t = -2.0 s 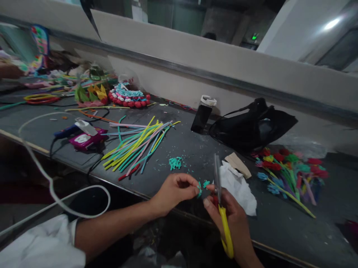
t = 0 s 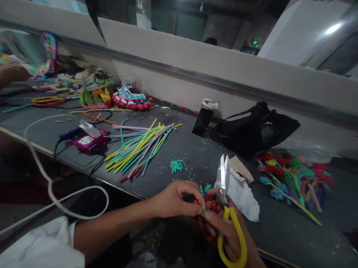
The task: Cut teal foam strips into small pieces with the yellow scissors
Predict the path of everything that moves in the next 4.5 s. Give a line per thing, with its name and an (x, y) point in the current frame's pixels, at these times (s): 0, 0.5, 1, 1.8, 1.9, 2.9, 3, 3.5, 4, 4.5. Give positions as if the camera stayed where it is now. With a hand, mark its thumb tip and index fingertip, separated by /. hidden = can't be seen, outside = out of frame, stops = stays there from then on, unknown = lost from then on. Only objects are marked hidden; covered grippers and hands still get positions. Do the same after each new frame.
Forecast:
yellow and red handled scissors: (225, 207) (228, 211) (214, 208) (213, 208) (213, 209) (221, 205) (222, 205) (226, 207) (229, 208) (224, 206)
short teal strip piece: (204, 210) (204, 200) (193, 179) (192, 177) (192, 179) (202, 204) (202, 205) (204, 200) (205, 203) (201, 197)
left hand: (205, 212)/(206, 212) (208, 204)/(202, 203) (195, 182)/(190, 181) (192, 181)/(189, 180) (192, 181)/(189, 179) (201, 209)/(201, 208) (201, 209)/(200, 208) (206, 203)/(201, 203) (208, 207)/(204, 206) (205, 200)/(198, 199)
right hand: (206, 209)/(210, 194) (209, 204)/(215, 196) (211, 204)/(211, 194) (219, 211)/(211, 197) (218, 210)/(211, 198) (205, 207)/(206, 194) (205, 206)/(206, 193) (207, 204)/(214, 192) stops

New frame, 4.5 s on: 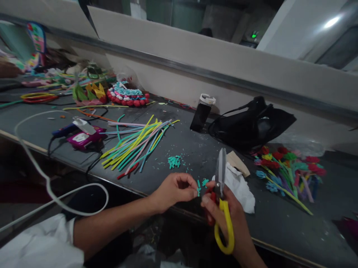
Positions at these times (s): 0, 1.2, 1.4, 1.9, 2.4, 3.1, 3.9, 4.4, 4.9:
yellow and red handled scissors: (221, 199) (208, 203) (209, 203) (222, 203) (229, 203) (217, 197) (206, 200) (206, 201) (219, 199)
short teal strip piece: (198, 191) (187, 172) (187, 172) hidden hidden hidden hidden hidden hidden
short teal strip piece: (199, 183) (199, 183) (199, 183) (199, 183) (201, 185) (196, 173) (187, 167) (187, 167) (194, 179)
left hand: (201, 195)/(195, 193) (189, 175)/(185, 174) (190, 175)/(185, 174) (179, 166)/(180, 167) (198, 184)/(202, 182) (195, 174)/(194, 176) (190, 170)/(187, 170) (190, 170)/(187, 170) (195, 182)/(193, 180)
right hand: (204, 197)/(207, 188) (216, 206)/(208, 191) (216, 205)/(209, 191) (213, 196)/(218, 188) (216, 197)/(219, 189) (205, 192)/(207, 184) (201, 199)/(204, 188) (205, 200)/(205, 188) (204, 195)/(204, 185)

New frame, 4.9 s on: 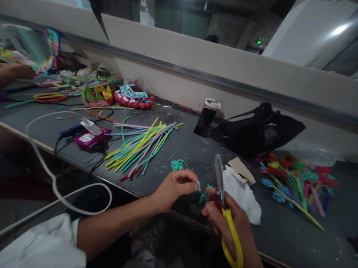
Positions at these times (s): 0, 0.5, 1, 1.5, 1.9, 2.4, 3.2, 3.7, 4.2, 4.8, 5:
yellow and red handled scissors: (224, 208) (224, 205) (231, 204) (219, 209) (213, 208) (213, 208) (227, 205) (231, 206) (227, 214) (214, 213) (215, 213)
short teal strip piece: (199, 185) (206, 200) (207, 198) (196, 181) (193, 175) (193, 177) (205, 196) (207, 200) (206, 200) (194, 178) (194, 179)
left hand: (200, 188)/(198, 186) (206, 204)/(206, 201) (208, 202)/(207, 200) (199, 186)/(197, 184) (195, 180)/(192, 178) (196, 181)/(192, 181) (206, 201)/(206, 199) (209, 205)/(208, 203) (210, 205)/(206, 203) (196, 183)/(193, 181) (197, 184)/(193, 182)
right hand: (208, 203)/(208, 191) (209, 203)/(210, 190) (211, 200)/(218, 189) (211, 202)/(213, 192) (214, 207)/(212, 195) (216, 210)/(212, 195) (211, 204)/(210, 189) (209, 203)/(216, 189) (212, 206)/(216, 196) (210, 210)/(211, 199) (212, 211)/(212, 199)

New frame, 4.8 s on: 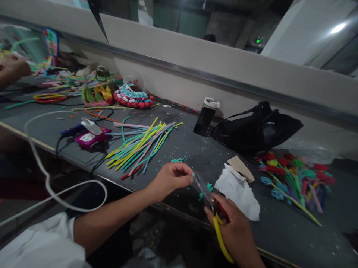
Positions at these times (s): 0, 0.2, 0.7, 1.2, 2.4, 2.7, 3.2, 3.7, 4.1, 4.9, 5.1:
yellow and red handled scissors: (214, 210) (214, 210) (214, 209) (222, 209) (225, 212) (228, 211) (231, 211) (226, 208) (214, 214) stops
short teal strip piece: (194, 176) (194, 177) (194, 177) (197, 183) (206, 197) (207, 197) (207, 200) (203, 197) (194, 177) stops
left hand: (195, 180)/(192, 178) (196, 181)/(193, 180) (195, 182)/(192, 180) (198, 186)/(194, 185) (209, 202)/(205, 200) (209, 202)/(205, 201) (210, 205)/(205, 205) (207, 201)/(201, 201) (196, 183)/(191, 182) stops
right hand: (210, 207)/(210, 197) (212, 208)/(211, 197) (220, 211)/(213, 198) (211, 204)/(213, 196) (214, 202)/(217, 194) (216, 202)/(218, 195) (215, 205)/(218, 197) (209, 204)/(212, 194) (207, 212)/(209, 201) (210, 212)/(210, 202) (211, 212)/(210, 202)

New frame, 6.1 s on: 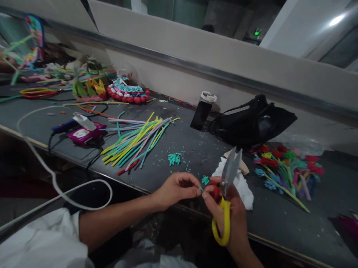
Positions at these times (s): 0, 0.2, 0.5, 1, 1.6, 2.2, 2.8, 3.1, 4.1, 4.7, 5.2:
yellow and red handled scissors: (224, 197) (215, 202) (213, 202) (233, 195) (233, 197) (229, 194) (223, 187) (223, 184) (211, 195) (209, 195) (213, 198)
short teal strip piece: (201, 189) (201, 189) (199, 187) (178, 159) hidden hidden hidden hidden hidden hidden hidden
short teal strip piece: hidden hidden hidden (197, 189) hidden hidden (202, 182) (204, 181) (192, 164) (191, 166) (189, 166)
left hand: (202, 193)/(200, 193) (204, 193)/(201, 191) (201, 190)/(198, 189) (176, 162)/(176, 163) (198, 188)/(197, 187) (196, 184)/(195, 184) (202, 181)/(202, 182) (198, 184)/(203, 184) (194, 170)/(192, 168) (193, 171)/(190, 170) (191, 172)/(189, 170)
right hand: (205, 193)/(211, 182) (208, 195)/(210, 184) (206, 195)/(208, 184) (218, 190)/(222, 182) (217, 194)/(221, 183) (212, 192)/(216, 181) (209, 185)/(215, 174) (212, 182)/(216, 172) (207, 193)/(209, 182) (211, 198)/(208, 184) (206, 194)/(210, 185)

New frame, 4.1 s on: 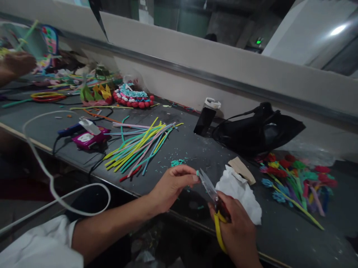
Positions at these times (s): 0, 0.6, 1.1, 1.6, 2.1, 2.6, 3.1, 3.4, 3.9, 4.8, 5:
yellow and red handled scissors: (216, 207) (215, 207) (219, 210) (229, 205) (231, 204) (236, 205) (228, 205) (222, 215) (216, 214) (234, 211) (230, 211)
short teal strip piece: (197, 173) (196, 175) (194, 175) (209, 203) (208, 201) (208, 200) (205, 191) (198, 181) (196, 178) (204, 200) (207, 208)
left hand: (200, 179)/(198, 177) (198, 180)/(195, 180) (196, 181)/(194, 179) (209, 208)/(209, 207) (208, 204)/(207, 205) (210, 204)/(209, 203) (207, 196)/(203, 194) (200, 186)/(195, 182) (200, 184)/(194, 182) (205, 204)/(202, 202) (205, 212)/(207, 212)
right hand: (212, 204)/(214, 193) (217, 209)/(214, 194) (211, 205)/(216, 195) (212, 204)/(214, 191) (211, 202)/(218, 189) (212, 203)/(221, 190) (213, 202)/(214, 191) (211, 212)/(216, 198) (208, 214)/(211, 201) (217, 206)/(217, 194) (212, 210)/(214, 194)

